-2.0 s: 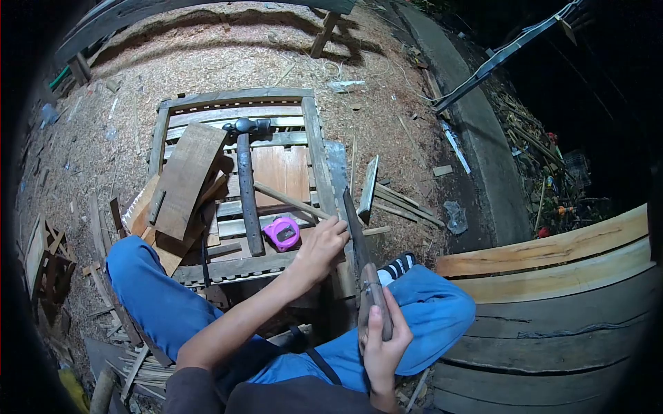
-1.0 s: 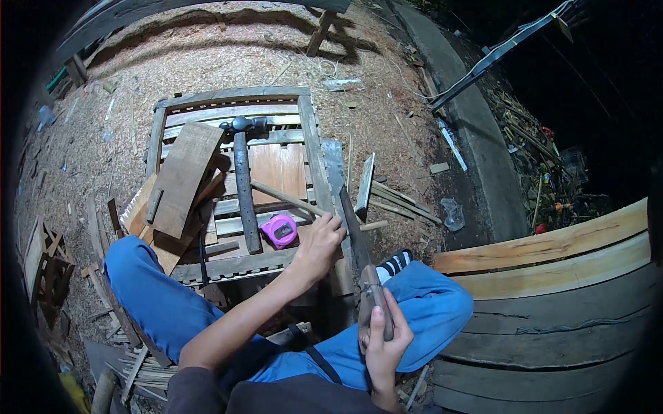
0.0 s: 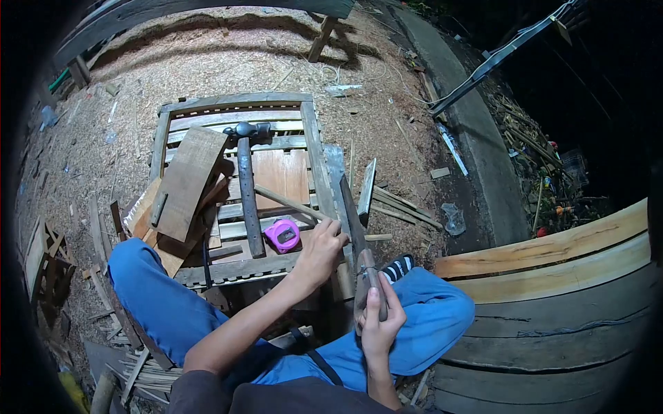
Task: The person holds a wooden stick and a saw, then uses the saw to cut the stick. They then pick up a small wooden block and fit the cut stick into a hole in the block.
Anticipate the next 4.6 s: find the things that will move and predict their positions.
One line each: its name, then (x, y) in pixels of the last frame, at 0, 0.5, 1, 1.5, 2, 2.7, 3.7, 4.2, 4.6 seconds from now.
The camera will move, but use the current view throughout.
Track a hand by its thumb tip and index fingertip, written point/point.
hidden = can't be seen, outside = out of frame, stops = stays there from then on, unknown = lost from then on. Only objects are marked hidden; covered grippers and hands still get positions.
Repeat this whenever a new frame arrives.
hand saw with wooden handle: (360, 247) (364, 262) (367, 255) (401, 212) (391, 221) (385, 233) (357, 229) (359, 242) (362, 266)
left hand: (336, 251)/(344, 238) (337, 250)/(344, 240) (337, 253)/(343, 239) (325, 258)/(341, 235) (347, 243)/(344, 225) (331, 249)/(342, 232) stops
right hand: (372, 290)/(374, 276) (375, 304)/(381, 288) (379, 299)/(382, 286) (369, 253)/(374, 239) (366, 249)/(369, 245) (382, 272)/(400, 254) (361, 275)/(368, 262) (364, 280)/(368, 268) (370, 308)/(373, 295)

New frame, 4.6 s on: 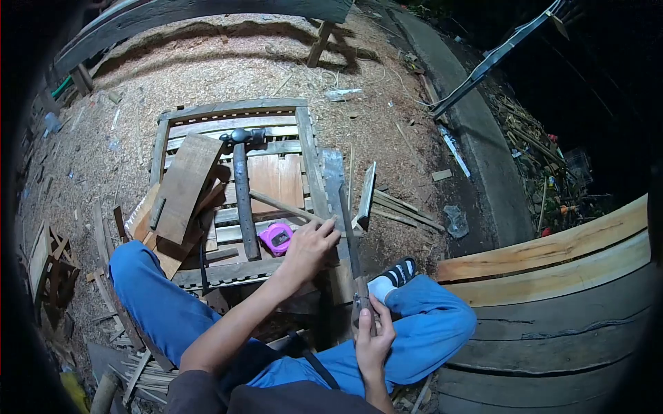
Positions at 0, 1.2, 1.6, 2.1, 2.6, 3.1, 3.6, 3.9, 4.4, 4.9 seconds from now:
hand saw with wooden handle: (356, 269) (349, 247) (353, 250) (355, 273) (354, 259) (355, 255) (357, 274) (361, 280) (367, 279) (373, 258)
right hand: (364, 311)/(368, 298) (354, 292)/(359, 280) (363, 296)/(369, 283) (362, 316)/(365, 305) (365, 303)/(368, 292) (366, 294)/(370, 282) (371, 313)/(372, 301) (376, 320)/(378, 308) (383, 315)/(385, 302) (386, 300)/(387, 287)

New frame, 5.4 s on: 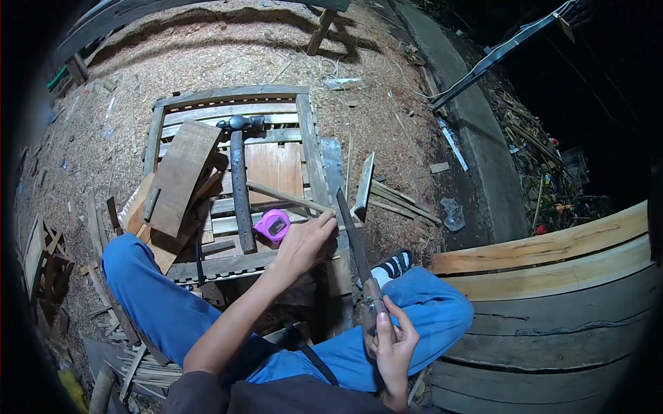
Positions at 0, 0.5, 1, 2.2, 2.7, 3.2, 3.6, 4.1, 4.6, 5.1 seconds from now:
hand saw with wooden handle: (364, 269) (360, 247) (369, 273) (364, 269) (372, 243) (348, 215) (361, 276) (352, 215) (348, 214) (370, 265)
right hand: (380, 316)/(378, 302) (380, 281)/(378, 270) (387, 316)/(386, 301) (380, 312)/(383, 299) (381, 288)/(385, 275) (361, 252)/(361, 241) (380, 325)/(378, 314) (367, 255)/(367, 242) (359, 254)/(363, 242) (379, 321)/(383, 307)

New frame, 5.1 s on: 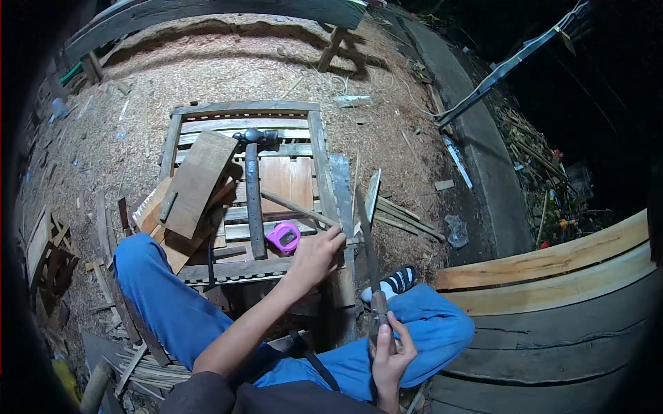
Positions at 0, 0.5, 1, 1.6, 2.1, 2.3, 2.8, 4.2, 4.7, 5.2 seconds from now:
hand saw with wooden handle: (374, 274) (356, 226) (356, 239) (363, 265) (356, 243) (364, 271) (361, 252) (361, 259) (358, 252) (361, 247)
left hand: (335, 253)/(337, 242) (338, 256)/(340, 241) (337, 257)/(338, 242) (336, 259)/(340, 244) (334, 260)/(341, 236) (334, 262)/(342, 238) (334, 261)/(340, 240) (335, 267)/(343, 243) (331, 261)/(340, 239) (334, 259)/(341, 240)
right hand: (381, 328)/(386, 315) (369, 262)/(368, 252) (366, 280)/(366, 271) (379, 302)/(377, 291) (368, 284)/(367, 274) (378, 305)/(378, 295) (375, 284)/(374, 275) (376, 289)/(375, 281) (367, 287)/(367, 277) (376, 274)/(376, 266)

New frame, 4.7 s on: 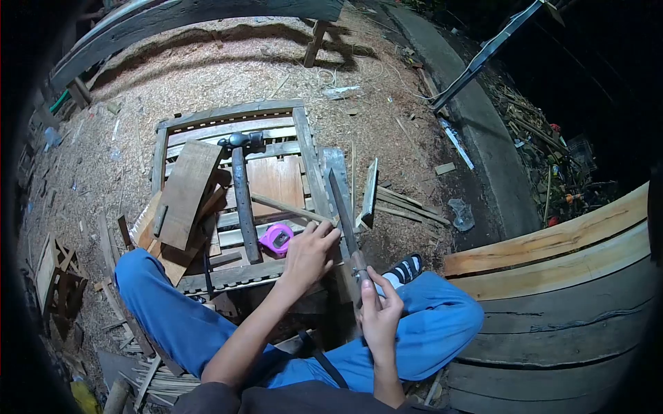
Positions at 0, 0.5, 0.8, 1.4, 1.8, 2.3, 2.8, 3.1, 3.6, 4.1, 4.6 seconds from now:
hand saw with wooden handle: (353, 247) (355, 242) (360, 269) (358, 259) (358, 239) (367, 256) (370, 278) (364, 259) (335, 212) (304, 157) (262, 178)
short wooden stick: (342, 235) (342, 232) (343, 233) (342, 234) (342, 230) (343, 230) (345, 232) (342, 231) (315, 175) (238, 168) (260, 188)
left hand: (327, 259)/(334, 235) (330, 256)/(335, 236) (329, 258)/(333, 235) (331, 259)/(335, 234) (329, 259)/(336, 235) (330, 258)/(336, 238) (326, 253)/(335, 235) (327, 252)/(336, 232) (301, 189)/(299, 182) (228, 184)/(225, 177) (247, 199)/(246, 187)
right hand: (365, 283)/(365, 273) (372, 270)/(373, 261) (377, 309)/(377, 298) (372, 298)/(372, 287) (376, 264)/(376, 255) (386, 276)/(384, 268) (389, 309)/(387, 298) (381, 287)/(379, 276) (361, 275)/(361, 256) (326, 204)/(328, 186) (297, 228)/(293, 200)

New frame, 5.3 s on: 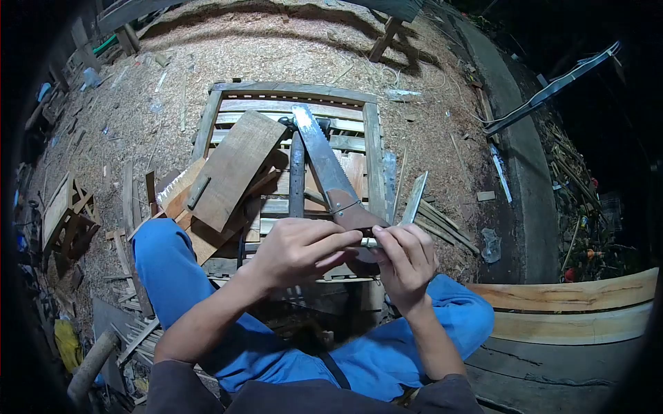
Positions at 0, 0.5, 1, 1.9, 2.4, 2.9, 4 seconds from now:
hand saw with wooden handle: (329, 176) (328, 176) (329, 176) (328, 176) (329, 177) (330, 176) (420, 244)
short wooden stick: (364, 242) (361, 248) (359, 243) (349, 238) (350, 238) (320, 186) (395, 220)
long wooden stick: (314, 197) (314, 197) (314, 197) (314, 197) (314, 197) hidden (349, 202)
left hand: (343, 252)/(353, 236) (342, 252)/(351, 239) (341, 253)/(349, 238) (333, 246)/(332, 236) (331, 248)/(338, 234) (308, 198)/(307, 184) (378, 226)/(382, 215)
right hand: (376, 244)/(375, 228) (363, 250)/(375, 237) (364, 247)/(370, 232) (360, 241)/(358, 232) (363, 243)/(359, 230) (335, 260)/(350, 220) (412, 305)/(422, 294)

